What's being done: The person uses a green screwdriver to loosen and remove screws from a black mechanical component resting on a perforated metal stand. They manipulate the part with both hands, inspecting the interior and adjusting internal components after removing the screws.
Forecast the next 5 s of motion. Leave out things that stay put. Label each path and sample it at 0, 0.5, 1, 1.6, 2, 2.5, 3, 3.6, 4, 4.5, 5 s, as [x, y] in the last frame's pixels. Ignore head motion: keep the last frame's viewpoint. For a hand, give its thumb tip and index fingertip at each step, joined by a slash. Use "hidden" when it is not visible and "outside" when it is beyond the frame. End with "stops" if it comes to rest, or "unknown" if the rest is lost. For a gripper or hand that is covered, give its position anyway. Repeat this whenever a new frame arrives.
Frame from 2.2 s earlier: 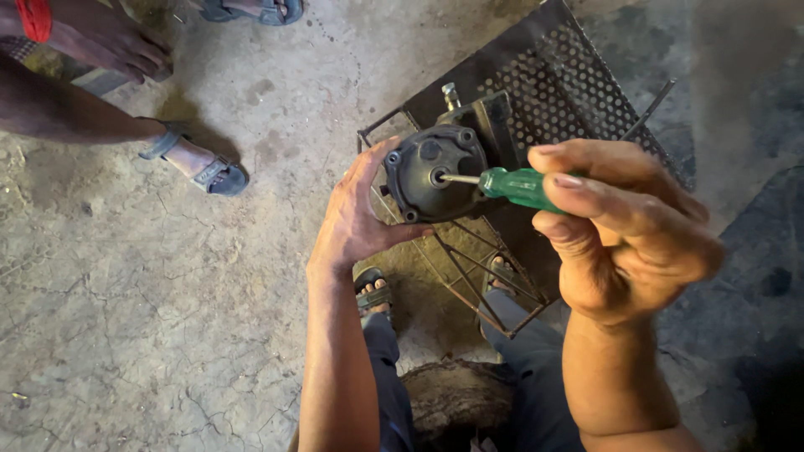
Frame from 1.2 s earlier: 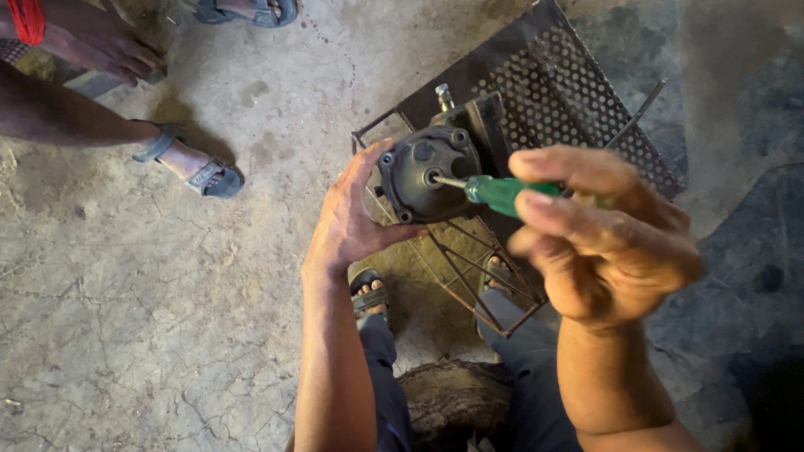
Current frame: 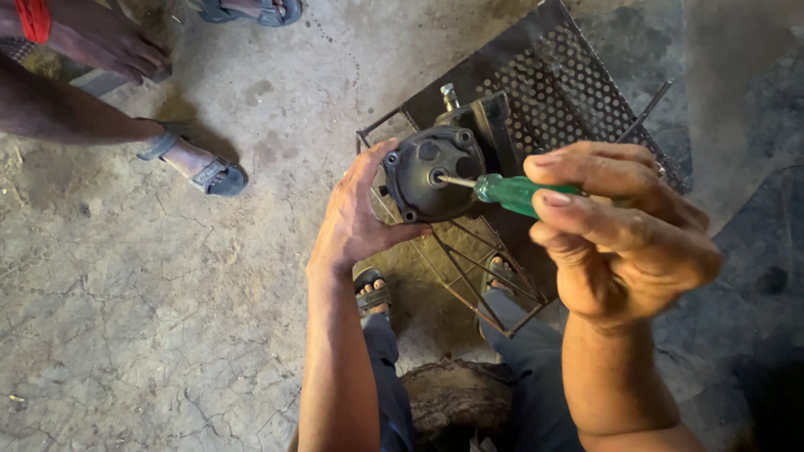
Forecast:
right hand: [530, 225]/[547, 208] [533, 228]/[552, 200] [520, 259]/[547, 223] [540, 234]/[561, 200] [524, 244]/[546, 213] [526, 242]/[548, 214] [538, 224]/[553, 208] [520, 242]/[548, 213] [521, 249]/[545, 216] [529, 237]/[548, 206] [520, 244]/[542, 208]

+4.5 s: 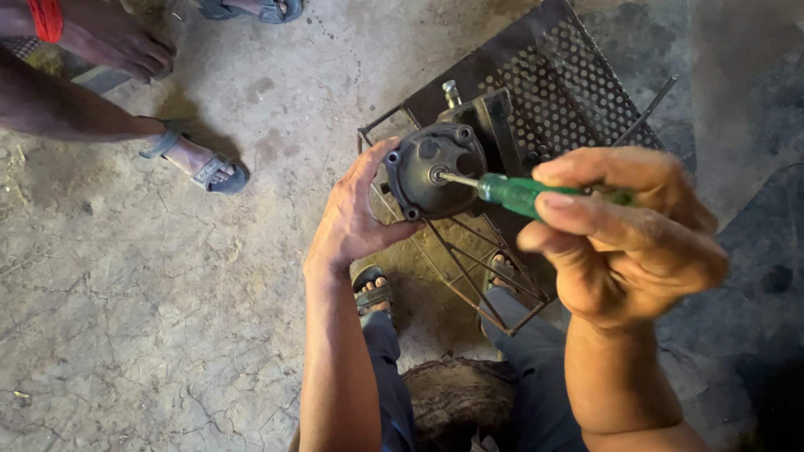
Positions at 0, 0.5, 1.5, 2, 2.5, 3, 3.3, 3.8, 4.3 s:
right hand: [532, 236]/[552, 204] [522, 243]/[546, 206] [530, 236]/[555, 205] [532, 231]/[554, 204] [523, 240]/[553, 207] [529, 243]/[552, 214] [533, 232]/[552, 212] [533, 214]/[561, 182] [523, 230]/[547, 202]

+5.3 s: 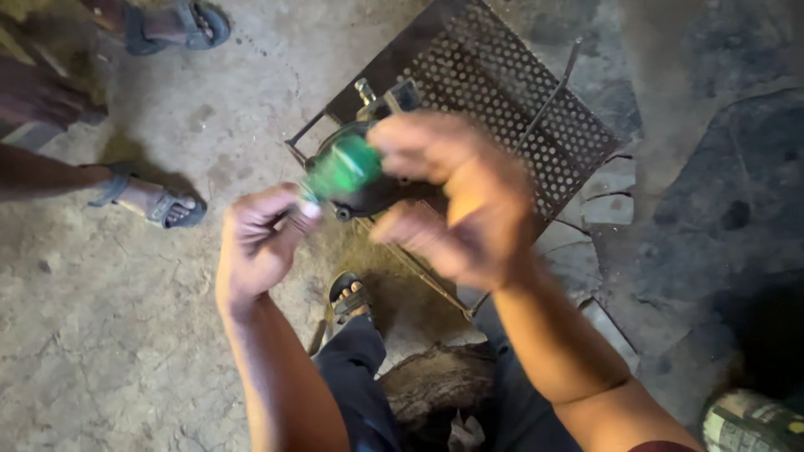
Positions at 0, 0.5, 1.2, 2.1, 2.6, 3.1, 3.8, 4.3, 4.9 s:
green-handled screwdriver: [327, 178] [235, 149] [244, 147] [268, 143] stops
left hand: [317, 209]/[322, 205] [282, 160]/[276, 154] [294, 160]/[285, 152] [299, 160]/[300, 159] stops
right hand: [404, 195]/[408, 148] [491, 159]/[492, 138] [422, 165]/[417, 149] [399, 179]/[393, 165] [388, 179]/[403, 167] [396, 182]/[395, 163] [391, 179]/[403, 165] [393, 181]/[404, 166] [475, 122]/[480, 113]

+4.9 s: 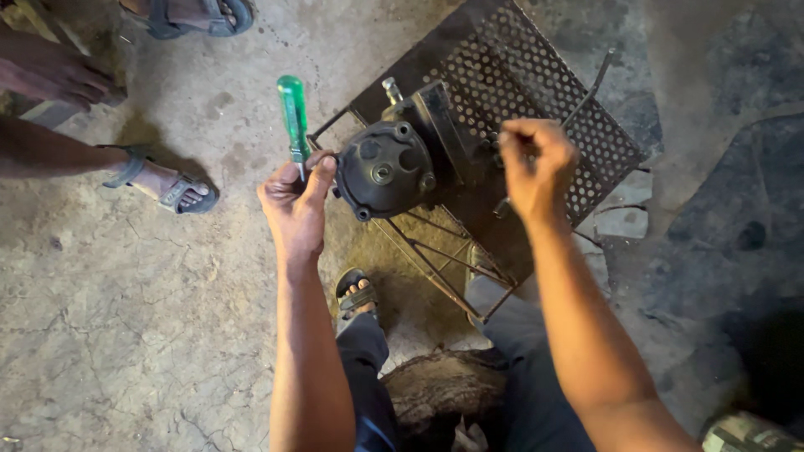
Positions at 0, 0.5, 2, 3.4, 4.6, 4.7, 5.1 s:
green-handled screwdriver: [299, 143] [297, 145] [362, 158] [460, 120] stops
left hand: [329, 163]/[328, 162] [328, 165]/[327, 164] [352, 192]/[363, 166] [343, 167]/[329, 154] [343, 169]/[330, 155] [336, 171]/[334, 155] [349, 176]/[323, 157]
right hand: [504, 135]/[509, 126] [492, 149]/[499, 144] [342, 184]/[331, 146] [448, 124]/[461, 107] stops

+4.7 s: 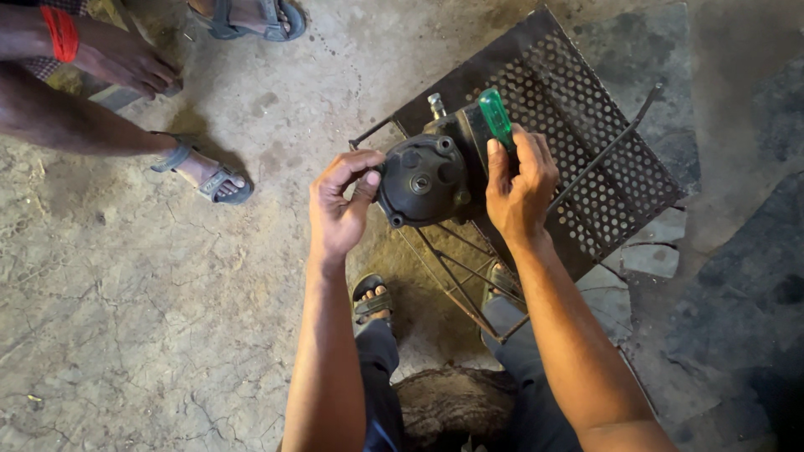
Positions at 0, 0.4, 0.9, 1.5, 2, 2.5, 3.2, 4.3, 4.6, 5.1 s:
green-handled screwdriver: [505, 138] [505, 139] [505, 139] [509, 134] [555, 157] [534, 159] [554, 143] [527, 163] [557, 144] [468, 146]
right hand: [494, 141]/[507, 125] [494, 141]/[507, 128] [494, 142]/[509, 126] [498, 142]/[510, 128] [534, 166]/[554, 157] [516, 163]/[538, 158] [536, 154]/[543, 152] [519, 176]/[529, 164] [538, 146]/[552, 146] [455, 149]/[461, 139]

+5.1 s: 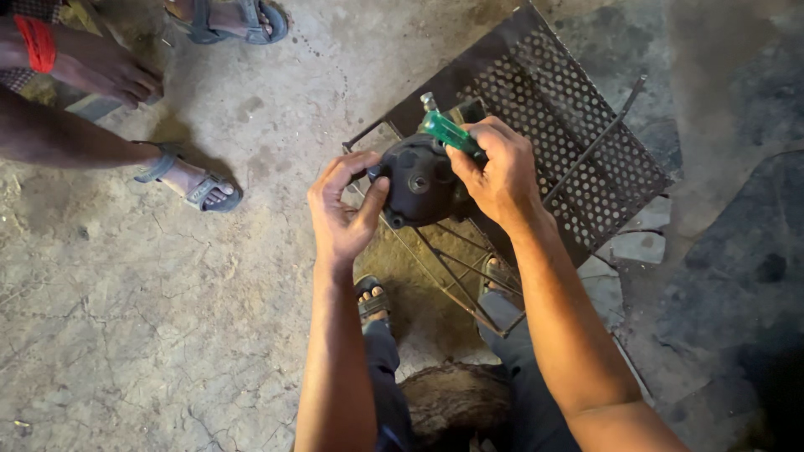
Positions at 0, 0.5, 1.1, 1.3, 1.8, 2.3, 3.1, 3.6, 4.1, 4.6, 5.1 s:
green-handled screwdriver: [465, 143] [480, 142] [471, 150] [467, 150] [468, 149] [562, 121] [532, 148] [543, 140] [438, 211] [426, 224] [500, 152]
left hand: [383, 181]/[373, 159] [384, 180]/[375, 158] [384, 180]/[375, 158] [384, 180]/[375, 158] [385, 181]/[376, 158] [384, 175]/[371, 156] [381, 171]/[372, 160] [379, 172]/[369, 159] [375, 173]/[366, 159] [373, 175]/[366, 159] [401, 231]/[396, 208]
right hand: [451, 146]/[457, 137] [458, 145]/[462, 125] [444, 148]/[453, 142] [445, 149]/[452, 138] [444, 146]/[448, 131] [531, 121]/[539, 109] [521, 151]/[541, 149] [531, 146]/[545, 142] [417, 213]/[414, 198] [409, 231]/[402, 207] [474, 156]/[481, 150]

